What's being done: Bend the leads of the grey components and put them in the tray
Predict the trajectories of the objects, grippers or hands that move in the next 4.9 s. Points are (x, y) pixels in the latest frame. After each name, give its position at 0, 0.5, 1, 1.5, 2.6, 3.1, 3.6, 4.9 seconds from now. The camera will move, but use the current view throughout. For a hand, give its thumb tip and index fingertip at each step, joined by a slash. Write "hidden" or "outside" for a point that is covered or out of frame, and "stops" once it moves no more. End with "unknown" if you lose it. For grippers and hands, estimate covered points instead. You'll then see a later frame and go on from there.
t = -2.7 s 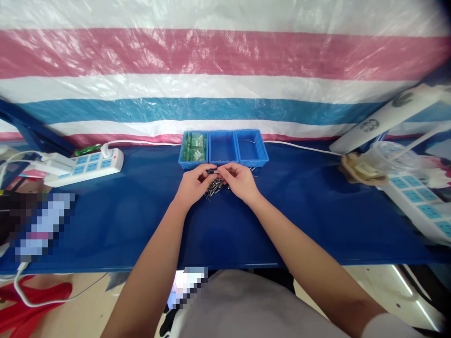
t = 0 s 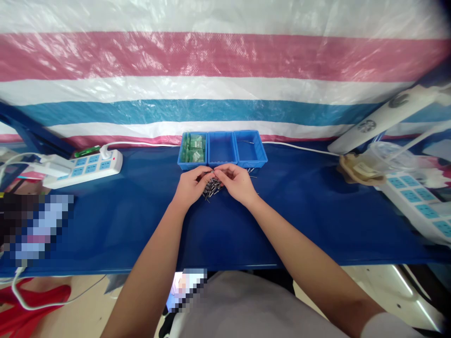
small grey component with wire leads: (213, 170) (212, 171) (212, 169) (214, 171) (212, 172) (213, 171) (219, 168) (212, 154)
right hand: (214, 171)/(214, 171) (215, 171)/(214, 170) (214, 173)/(212, 171) (216, 171)/(214, 173) (213, 176)/(212, 172) (214, 173)/(214, 172) (220, 166)/(221, 166) (213, 154)/(211, 153)

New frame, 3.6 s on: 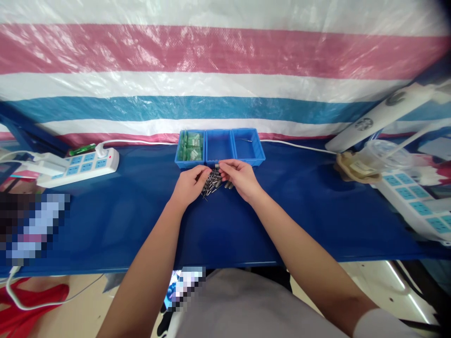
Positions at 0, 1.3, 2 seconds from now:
small grey component with wire leads: (217, 166) (210, 151) hidden
right hand: (218, 163)/(219, 164) (211, 152)/(209, 150) (212, 158)/(209, 151)

